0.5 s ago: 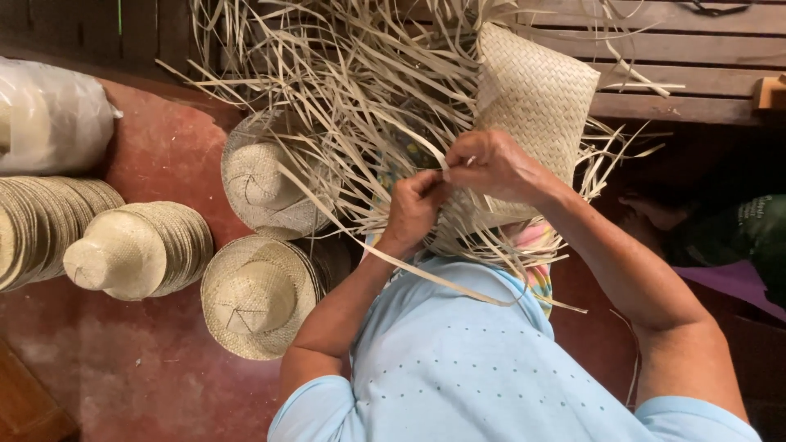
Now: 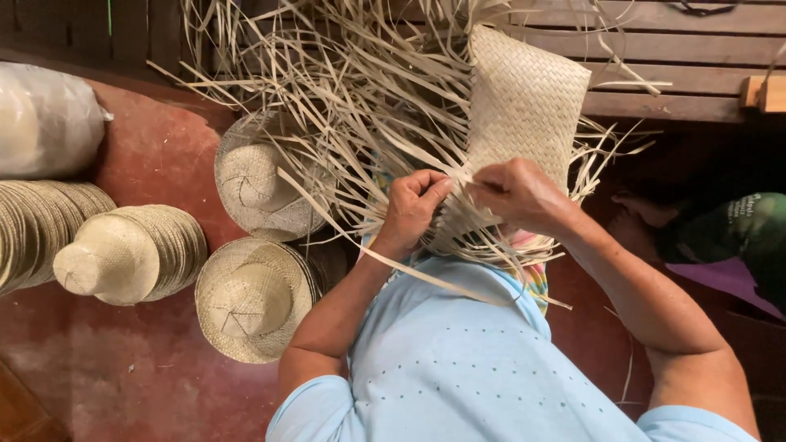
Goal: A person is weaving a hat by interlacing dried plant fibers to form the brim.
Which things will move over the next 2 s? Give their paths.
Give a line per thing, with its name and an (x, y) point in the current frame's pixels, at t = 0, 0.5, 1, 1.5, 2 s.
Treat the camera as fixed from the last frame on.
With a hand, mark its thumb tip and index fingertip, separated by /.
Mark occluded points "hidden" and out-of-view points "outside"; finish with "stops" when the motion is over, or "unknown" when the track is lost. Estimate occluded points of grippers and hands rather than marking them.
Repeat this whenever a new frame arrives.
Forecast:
right hand: (475, 196)/(484, 204) (473, 205)/(470, 203) (457, 168)/(449, 170) (457, 178)/(462, 180) (471, 199)/(481, 195)

